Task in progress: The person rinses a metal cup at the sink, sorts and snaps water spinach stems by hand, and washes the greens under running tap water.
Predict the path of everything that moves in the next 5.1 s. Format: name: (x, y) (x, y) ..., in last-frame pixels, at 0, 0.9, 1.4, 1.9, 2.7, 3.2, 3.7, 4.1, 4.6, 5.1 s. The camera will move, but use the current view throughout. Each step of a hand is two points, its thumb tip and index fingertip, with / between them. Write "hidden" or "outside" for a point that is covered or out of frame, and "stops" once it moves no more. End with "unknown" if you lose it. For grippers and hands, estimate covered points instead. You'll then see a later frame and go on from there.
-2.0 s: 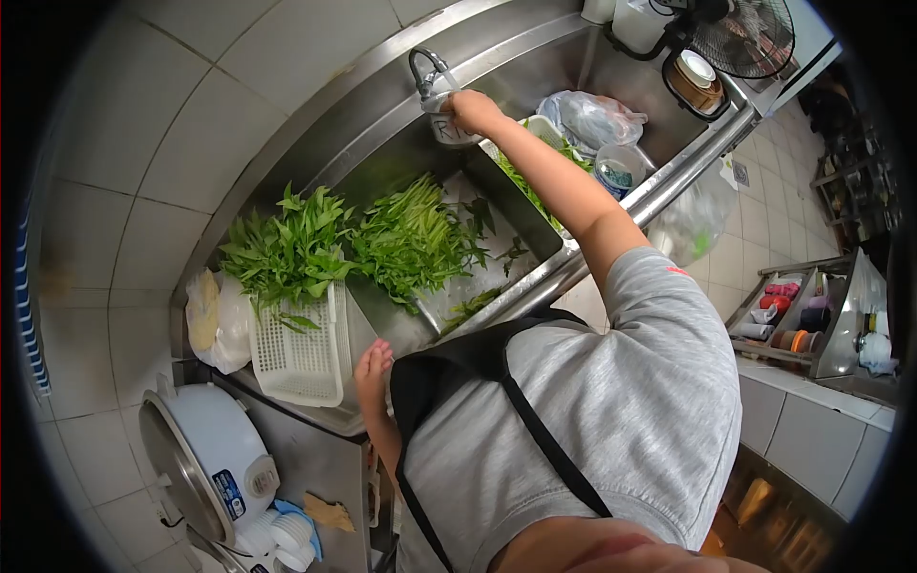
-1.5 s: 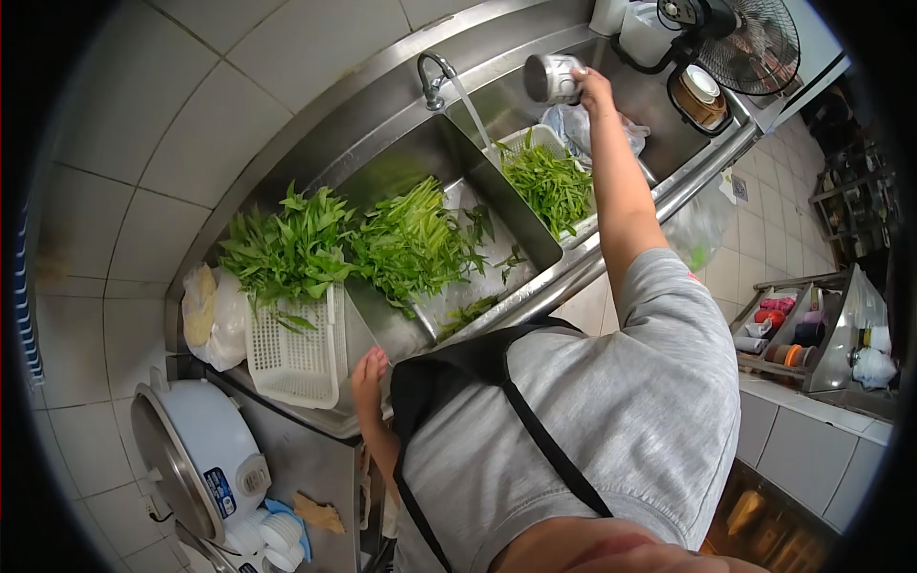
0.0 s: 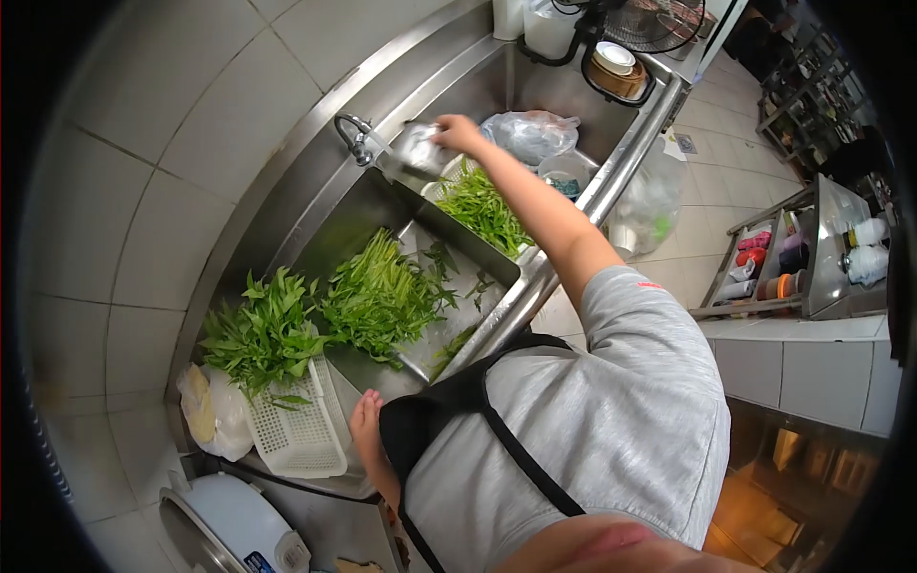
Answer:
metal cup with black lettering: (418, 149) (391, 181) (430, 139) (442, 96) (408, 155) (483, 63) (387, 182) (442, 121) (488, 71) (384, 184)
right hand: (430, 138)/(434, 126) (397, 181)/(383, 170) (438, 128)/(440, 118) (457, 86)/(460, 86) (416, 144)/(415, 129) (496, 60)/(501, 62) (390, 182)/(378, 169) (453, 112)/(457, 106) (504, 69)/(504, 66) (391, 184)/(381, 173)

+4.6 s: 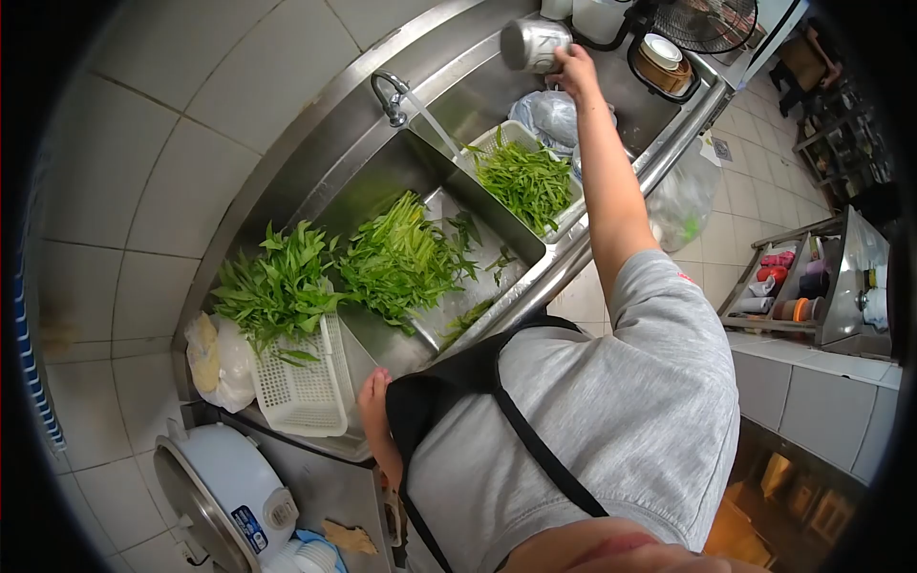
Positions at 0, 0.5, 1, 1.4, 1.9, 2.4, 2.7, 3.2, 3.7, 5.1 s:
metal cup with black lettering: (534, 46) (417, 146) (428, 131) (529, 73) (561, 33) (423, 127) (348, 262) (340, 264) (384, 276) hidden
left hand: (377, 372)/(379, 364) (371, 375)/(376, 368) (378, 361)/(381, 356) (384, 352)/(386, 348) (381, 355)/(383, 348) (376, 302)/(372, 283) (333, 280)/(317, 277) (311, 294)/(335, 258) (409, 294)/(346, 264) unknown
right hand: (550, 45)/(551, 43) (425, 147)/(415, 134) (437, 127)/(428, 115) (539, 61)/(545, 57) (580, 42)/(577, 39) (477, 99)/(465, 91) (377, 242)/(369, 237) (370, 237)/(360, 235) (410, 58)/(408, 64) (477, 60)/(465, 62)

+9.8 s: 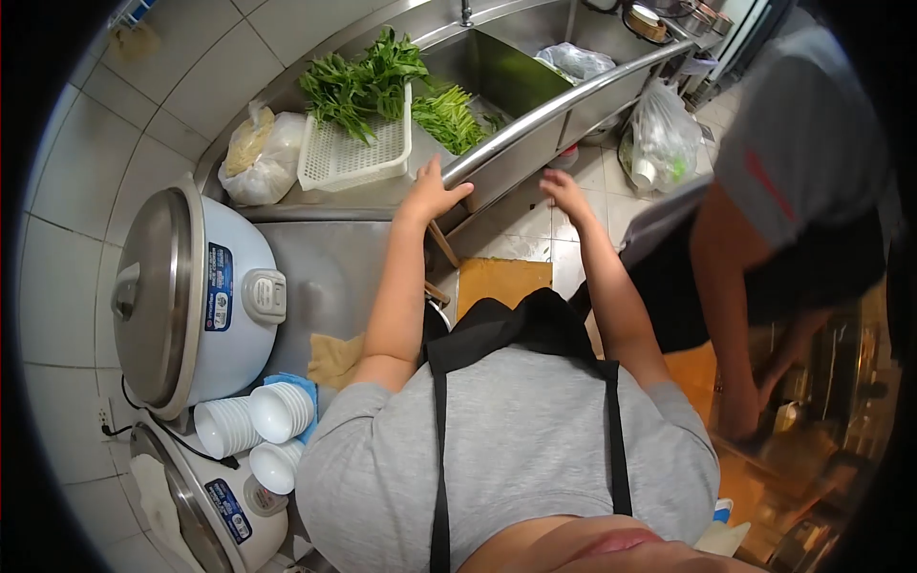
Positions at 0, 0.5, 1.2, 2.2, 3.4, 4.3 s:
bunch of water spinach: (449, 116) (449, 116) (449, 116) (449, 116) (450, 108) (449, 87)
left hand: (471, 185)/(432, 152) (451, 107)/(428, 92) (476, 81)/(452, 90) (489, 77)/(471, 85) (451, 99)/(438, 93) (449, 74)/(432, 72)
right hand: (540, 180)/(542, 171) (550, 35)/(546, 35) outside (472, 4)/(472, 4) outside outside

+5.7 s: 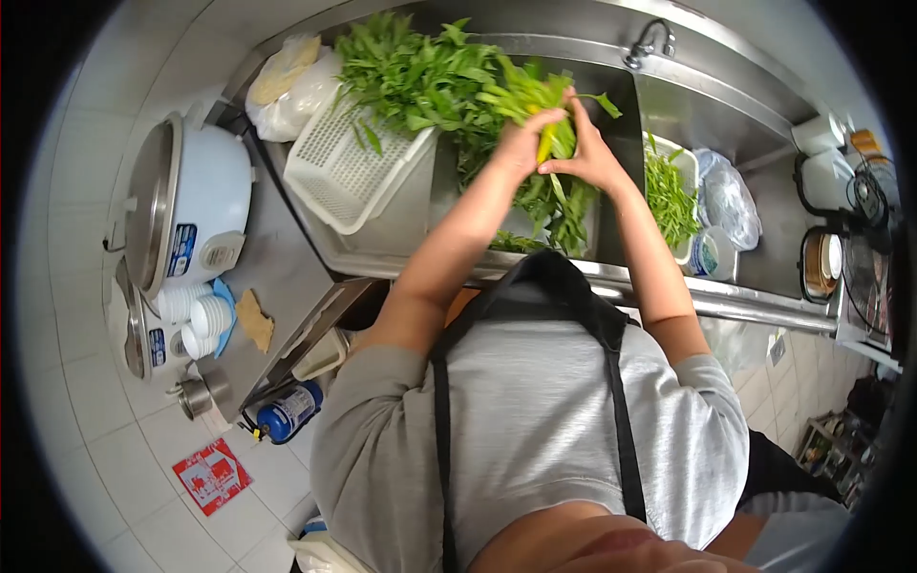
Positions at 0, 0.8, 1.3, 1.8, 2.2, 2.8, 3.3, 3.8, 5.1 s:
bunch of water spinach: (540, 126) (531, 127) (522, 135) (510, 150) (504, 145) (494, 131) (499, 127) (533, 123) (527, 128)
long leafy water spinach stem: hidden hidden hidden (589, 146) (582, 139) (573, 140) (587, 124) (579, 144) (728, 136)
left hand: (557, 109)/(560, 90) (545, 100)/(533, 91) (510, 91)/(513, 88) (520, 115)/(514, 104) (512, 105)/(503, 97) (488, 76)/(475, 68) (494, 78)/(482, 69) (531, 73)/(521, 66) (528, 85)/(514, 75)
right hand: (546, 164)/(574, 92) (533, 151)/(544, 107) (561, 150)/(565, 146) (583, 137)/(579, 139) (588, 122)/(578, 128) (602, 131)/(590, 150) (633, 143)/(623, 135) (599, 160)/(584, 144) (726, 138)/(720, 138)

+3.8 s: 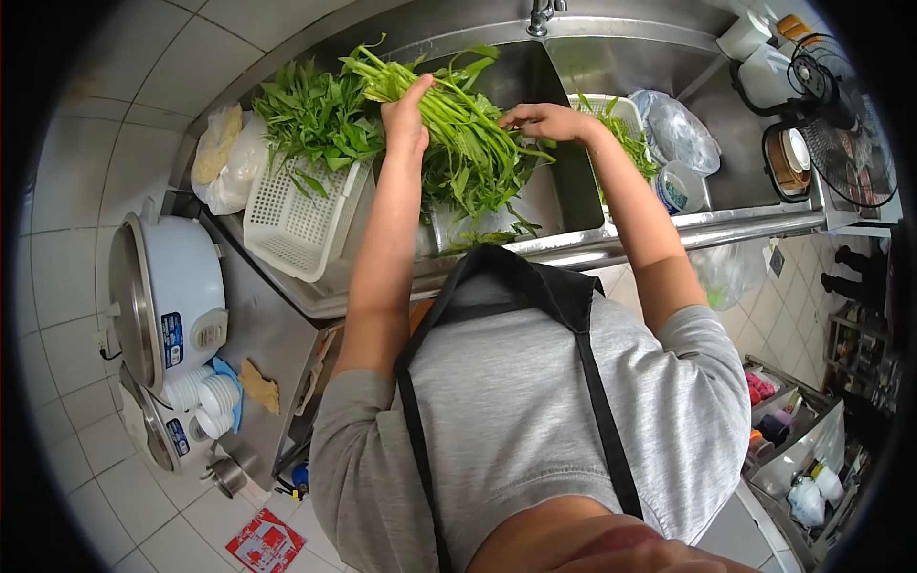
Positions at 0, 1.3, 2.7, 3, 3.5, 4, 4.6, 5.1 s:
bunch of water spinach: (450, 122) (451, 127) (445, 141) (447, 143) (504, 105) (480, 124) (458, 131) (474, 134)
long leafy water spinach stem: (502, 126) (644, 66) (616, 109) (606, 135) (626, 74) hidden hidden hidden
short water spinach sprig: hidden hidden hidden hidden hidden (538, 98) (529, 97) (556, 121)
left hand: (429, 75)/(418, 72) (431, 88)/(417, 83) (423, 108)/(406, 99) (436, 110)/(418, 104) (523, 103)/(524, 78) (496, 111)/(506, 92) (470, 115)/(476, 98) (490, 118)/(495, 106)
right hand: (526, 134)/(507, 124) (643, 69)/(638, 71) (620, 79)/(617, 82) (608, 140)/(614, 143) (624, 77)/(626, 65) (569, 63)/(557, 46) (531, 81)/(530, 88) (560, 72)/(555, 75)

